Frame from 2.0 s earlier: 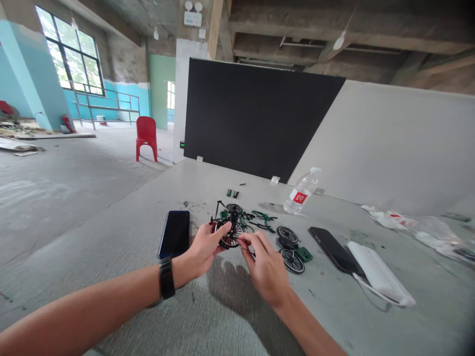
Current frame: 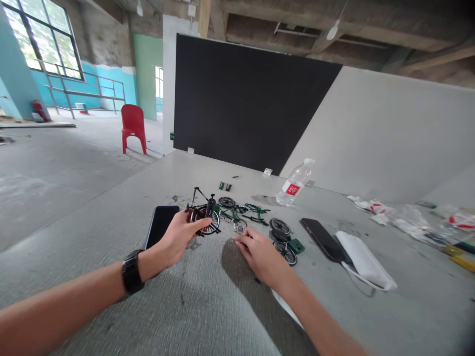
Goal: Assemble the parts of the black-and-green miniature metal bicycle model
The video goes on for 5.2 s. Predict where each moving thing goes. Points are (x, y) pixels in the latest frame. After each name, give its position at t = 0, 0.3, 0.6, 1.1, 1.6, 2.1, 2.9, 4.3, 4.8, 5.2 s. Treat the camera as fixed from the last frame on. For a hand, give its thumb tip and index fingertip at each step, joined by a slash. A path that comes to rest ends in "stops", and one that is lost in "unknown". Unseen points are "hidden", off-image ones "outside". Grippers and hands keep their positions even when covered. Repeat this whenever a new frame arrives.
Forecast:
black miniature bicycle model: (203, 216) (204, 215) (204, 215) (205, 216) (210, 223) (215, 226) (213, 227) (217, 243) stops
left hand: (214, 218)/(207, 220) (214, 219)/(208, 220) (214, 219)/(209, 220) (214, 217)/(211, 218) (215, 223)/(213, 226) (217, 230)/(216, 229) (216, 231)/(214, 231) (224, 235)/(220, 240) (226, 238)/(221, 246) (224, 236)/(221, 241)
right hand: (239, 242)/(231, 242) (238, 242)/(231, 242) (238, 242)/(231, 242) (237, 241)/(232, 242) (232, 241)/(224, 238) (233, 243)/(222, 240) (236, 249)/(221, 245) (234, 237)/(233, 229) (230, 239)/(232, 233) (233, 238)/(235, 236)

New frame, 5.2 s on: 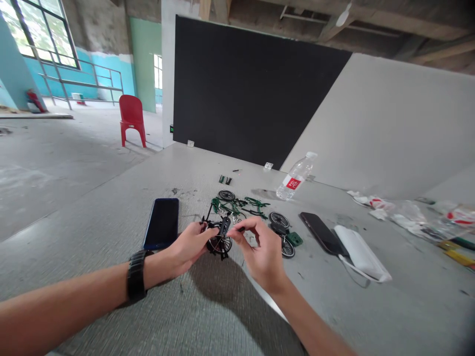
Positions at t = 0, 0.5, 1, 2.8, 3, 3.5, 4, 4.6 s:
black miniature bicycle model: (217, 236) (217, 236) (218, 234) (222, 238) (222, 238) (221, 239) (220, 235) (216, 223)
left hand: (224, 228)/(221, 233) (223, 225)/(218, 232) (224, 225)/(220, 228) (228, 231)/(225, 237) (227, 232)/(226, 238) (227, 232)/(226, 237) (231, 236)/(228, 236) (227, 227)/(221, 220)
right hand: (233, 230)/(235, 228) (229, 231)/(232, 233) (240, 225)/(232, 220) (340, 234)/(334, 223) (349, 233)/(339, 230) (341, 236)/(331, 235) (340, 221)/(330, 218) (233, 240)/(229, 237)

